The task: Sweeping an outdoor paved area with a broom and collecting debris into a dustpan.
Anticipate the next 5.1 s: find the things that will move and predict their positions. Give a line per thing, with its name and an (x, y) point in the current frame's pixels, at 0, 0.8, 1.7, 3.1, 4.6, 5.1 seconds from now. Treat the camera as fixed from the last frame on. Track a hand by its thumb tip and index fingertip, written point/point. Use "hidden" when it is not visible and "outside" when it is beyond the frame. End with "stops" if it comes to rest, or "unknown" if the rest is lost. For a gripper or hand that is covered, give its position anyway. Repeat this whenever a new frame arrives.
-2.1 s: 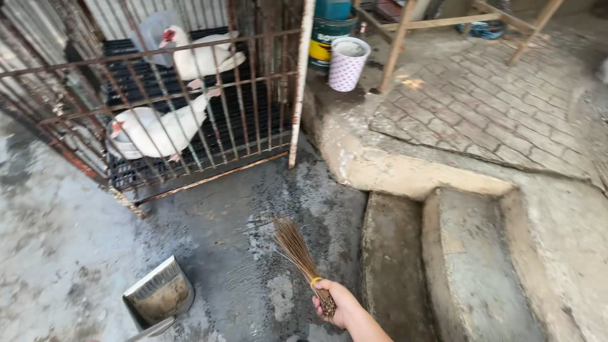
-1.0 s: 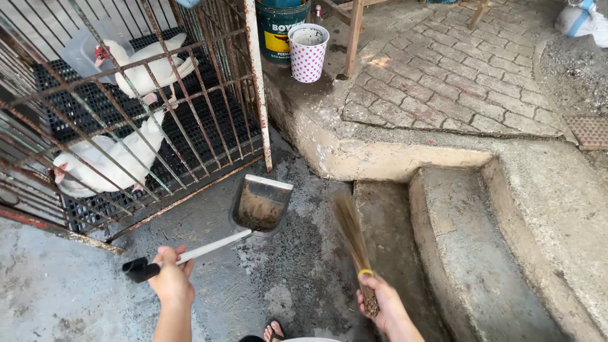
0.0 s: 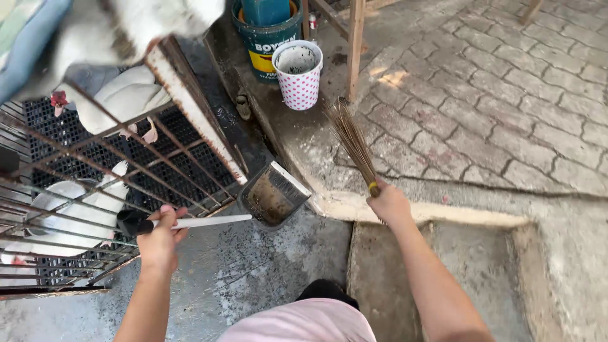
stick broom with yellow band: (359, 155) (369, 111) (362, 182) (346, 228) (315, 214) (325, 226)
dark long-handled dustpan: (273, 198) (288, 164) (285, 175) (276, 225) (278, 230) (274, 235)
left hand: (162, 203)/(172, 214) (170, 177)/(177, 188) (172, 175)/(179, 180) (190, 263)/(191, 261) (238, 263)/(238, 265) (239, 268)/(239, 271)
right hand: (370, 201)/(376, 180) (379, 150)/(381, 142) (398, 230)/(395, 203) (406, 278)/(394, 248) (329, 235)/(331, 235) (337, 254)/(340, 244)

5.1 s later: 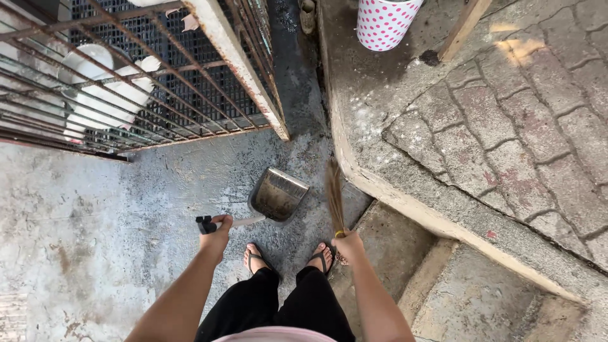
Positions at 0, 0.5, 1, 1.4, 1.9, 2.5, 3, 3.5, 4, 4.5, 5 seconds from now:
stick broom with yellow band: (336, 207) (333, 215) (327, 222) (328, 240) (297, 245) (151, 254) (104, 275) outside (12, 267) (21, 281) outside
dark long-handled dustpan: (277, 196) (271, 196) (257, 206) (235, 223) (131, 290) outside outside outside outside outside outside
left hand: (229, 217)/(229, 219) (224, 226)/(212, 217) (207, 216)/(207, 217) (198, 231)/(203, 239) (94, 321)/(102, 330) outside outside outside outside outside outside
right hand: (334, 244)/(344, 231) (333, 247)/(344, 234) (338, 247)/(347, 234) (336, 264)/(337, 259) (308, 261)/(311, 264) (169, 263)/(174, 262) (107, 279)/(123, 265) outside/(7, 284) (13, 273)/(24, 275) (21, 291)/(25, 297) outside

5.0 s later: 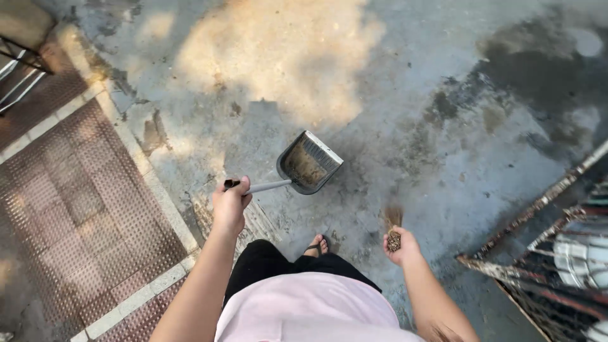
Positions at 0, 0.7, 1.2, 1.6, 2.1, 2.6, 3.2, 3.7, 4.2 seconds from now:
stick broom with yellow band: (393, 227) (394, 151) (292, 17) outside outside outside (125, 1) outside outside
dark long-handled dustpan: (308, 163) (208, 60) (155, 12) outside outside outside outside outside outside
left hand: (243, 180)/(244, 183) (164, 49)/(165, 54) (108, 26)/(100, 20) (64, 2)/outside outside outside outside outside outside
right hand: (397, 230)/(394, 230) (387, 166)/(385, 169) (303, 38)/(307, 37) outside (175, 6)/(176, 5) outside (143, 2)/(146, 4) outside outside

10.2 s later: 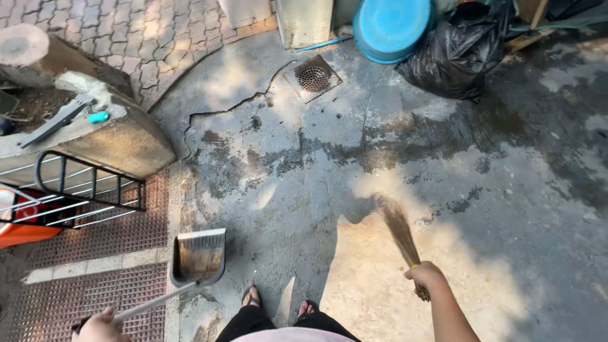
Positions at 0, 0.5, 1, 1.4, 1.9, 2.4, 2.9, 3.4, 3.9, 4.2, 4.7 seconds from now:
stick broom with yellow band: (406, 245) (468, 221) (509, 143) (504, 89) (507, 84) (440, 47) (363, 13) (319, 22) (315, 14) (311, 2) (306, 18)
dark long-handled dustpan: hidden (339, 123) (419, 69) (469, 55) (443, 47) (343, 18) outside outside outside outside outside
right hand: (406, 275)/(411, 274) (462, 242)/(463, 241) (512, 152)/(500, 152) (503, 90)/(497, 92) (499, 84)/(499, 88) (444, 52)/(441, 55) (371, 22)/(371, 25) (335, 33)/(333, 31) (329, 20)/(329, 23) (327, 7)/(325, 10) (322, 22)/(321, 24)

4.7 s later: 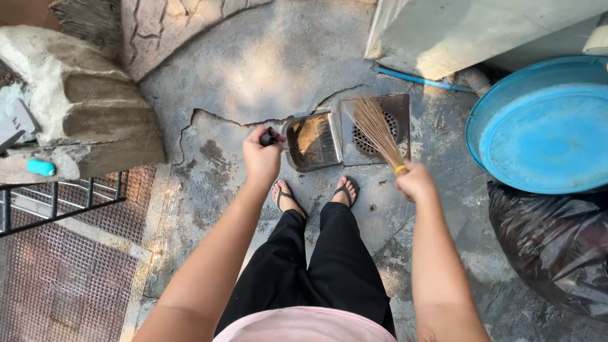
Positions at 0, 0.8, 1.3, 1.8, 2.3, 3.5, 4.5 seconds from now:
stick broom with yellow band: (387, 144) (315, 112) outside (254, 11) (285, 2) (206, 4) (178, 16)
dark long-handled dustpan: (312, 143) (188, 134) (163, 55) outside outside outside (94, 33)
left hand: (279, 147)/(279, 140) (122, 186)/(107, 183) (63, 119)/(45, 119) (8, 6)/outside (29, 14)/outside (34, 17)/(24, 6) (35, 75)/(32, 69)
right hand: (399, 188)/(401, 169) (332, 165)/(344, 138) (329, 36)/(350, 22) (266, 48)/(274, 36) (305, 33)/(313, 23) (221, 45)/(229, 34) (207, 32)/(207, 29)

